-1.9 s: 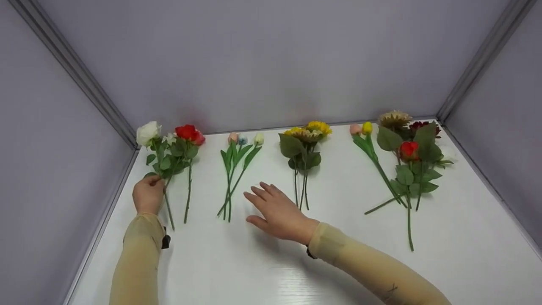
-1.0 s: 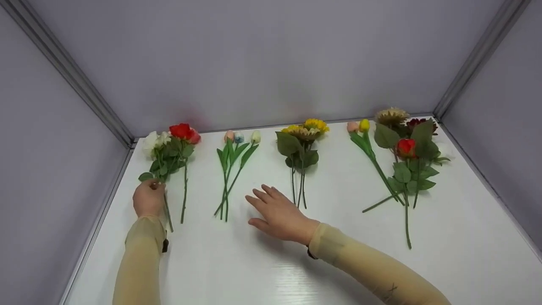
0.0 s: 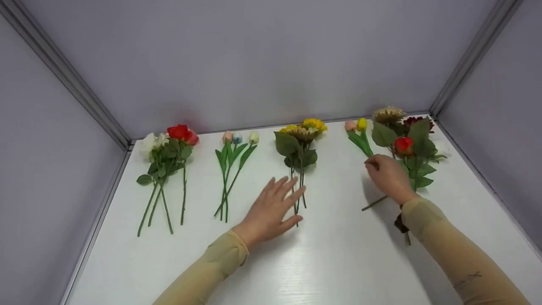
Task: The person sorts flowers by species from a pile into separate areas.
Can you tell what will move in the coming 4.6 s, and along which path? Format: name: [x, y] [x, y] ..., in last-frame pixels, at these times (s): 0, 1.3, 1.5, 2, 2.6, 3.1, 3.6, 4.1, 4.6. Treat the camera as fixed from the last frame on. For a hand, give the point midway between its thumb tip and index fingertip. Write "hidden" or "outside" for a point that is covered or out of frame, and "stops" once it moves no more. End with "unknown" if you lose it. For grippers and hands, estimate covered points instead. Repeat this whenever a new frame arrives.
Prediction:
dark red sunflower: [419, 142] [419, 145] [420, 142] [432, 137] [347, 134] [294, 151] [292, 149] [294, 150] [298, 150]
left hand: [302, 199] [380, 251] [379, 252] [376, 246] [324, 176] [298, 167] [297, 167] [299, 169] [302, 170]
right hand: [365, 164] [416, 183] [418, 179] [427, 169] [350, 177] [299, 196] [295, 209] [295, 214] [298, 212]

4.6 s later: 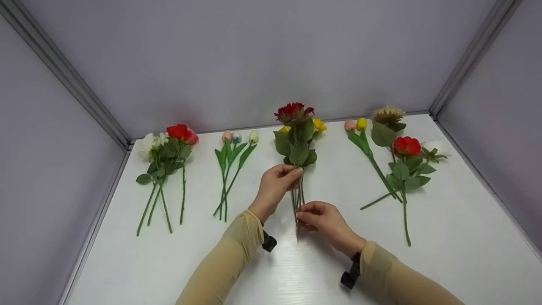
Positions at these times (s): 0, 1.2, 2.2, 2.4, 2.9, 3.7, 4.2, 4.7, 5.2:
dark red sunflower: [297, 149] [312, 142] stops
red rose: [405, 175] [405, 175] [405, 175] [405, 175] [405, 175] [406, 175] [398, 143] [325, 135] [301, 140]
left hand: [301, 170] [301, 182] [322, 193] [344, 209] [379, 241] unknown
right hand: [298, 212] [325, 180] [364, 169] [392, 171] [406, 196] [406, 199] [390, 172] [321, 166] [303, 170]

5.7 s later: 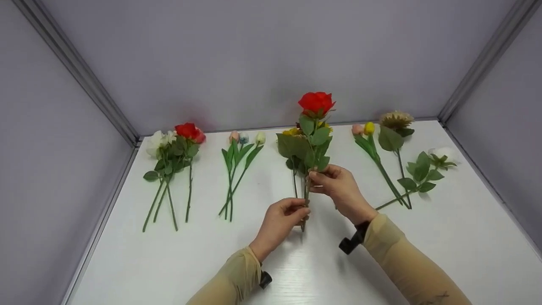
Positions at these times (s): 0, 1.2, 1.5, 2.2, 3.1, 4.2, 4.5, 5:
red rose: [313, 146] [163, 151] [169, 157] stops
left hand: [309, 205] [173, 188] [174, 191] [177, 191] [252, 180] [370, 250] [367, 249] [354, 228]
right hand: [310, 171] [242, 190] [236, 194] [239, 197] [305, 173] [381, 170] stops

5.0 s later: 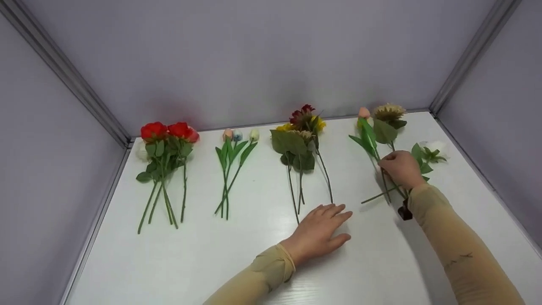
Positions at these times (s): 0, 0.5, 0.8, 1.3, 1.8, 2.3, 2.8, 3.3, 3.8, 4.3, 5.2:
pink tulip: [374, 150] [374, 131] [351, 136] [318, 153] [312, 166] [306, 166] [277, 165] [235, 161] [239, 167] stops
white rose: [422, 162] [422, 162] [422, 162] [422, 162] [422, 162] [422, 162] [422, 162] [422, 162] [422, 162] [422, 162] [410, 170]
left hand: [350, 221] [336, 209] [331, 199] [316, 205] [313, 219] [307, 212] [276, 204] [236, 190] [238, 189] [249, 177] [357, 223]
right hand: [379, 163] [372, 148] [346, 155] [316, 170] [310, 172] [304, 172] [283, 174] [257, 179] [261, 182] [285, 170] [421, 160]

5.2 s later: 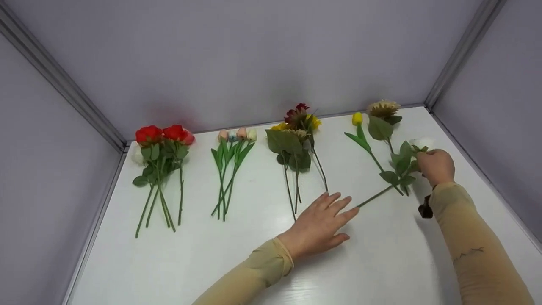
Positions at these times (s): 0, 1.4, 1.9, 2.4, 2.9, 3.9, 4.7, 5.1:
white rose: [403, 167] [366, 143] [314, 151] [304, 151] [303, 151] [212, 144] [158, 160] [159, 160]
left hand: [353, 220] [339, 205] [319, 216] [314, 213] [310, 211] [216, 194] [169, 203] [171, 203]
right hand: [417, 156] [369, 136] [319, 143] [311, 157] [310, 156] [266, 169] [255, 186] [259, 187]

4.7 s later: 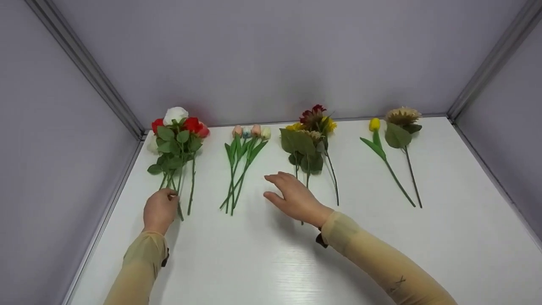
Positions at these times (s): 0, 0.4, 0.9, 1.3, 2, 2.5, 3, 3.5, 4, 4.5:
beige sunflower: [404, 141] [404, 141] [404, 141] [404, 141] [405, 143] [417, 150] [399, 125] [332, 132] [324, 140] [327, 144]
left hand: [180, 193] [182, 193] [215, 172] [309, 190] [364, 236] [361, 233] [347, 213] [334, 208] [326, 217] [327, 216]
right hand: [265, 184] [269, 186] [304, 168] [368, 152] [411, 175] [429, 181] [397, 163] [332, 177] [326, 176] [328, 170]

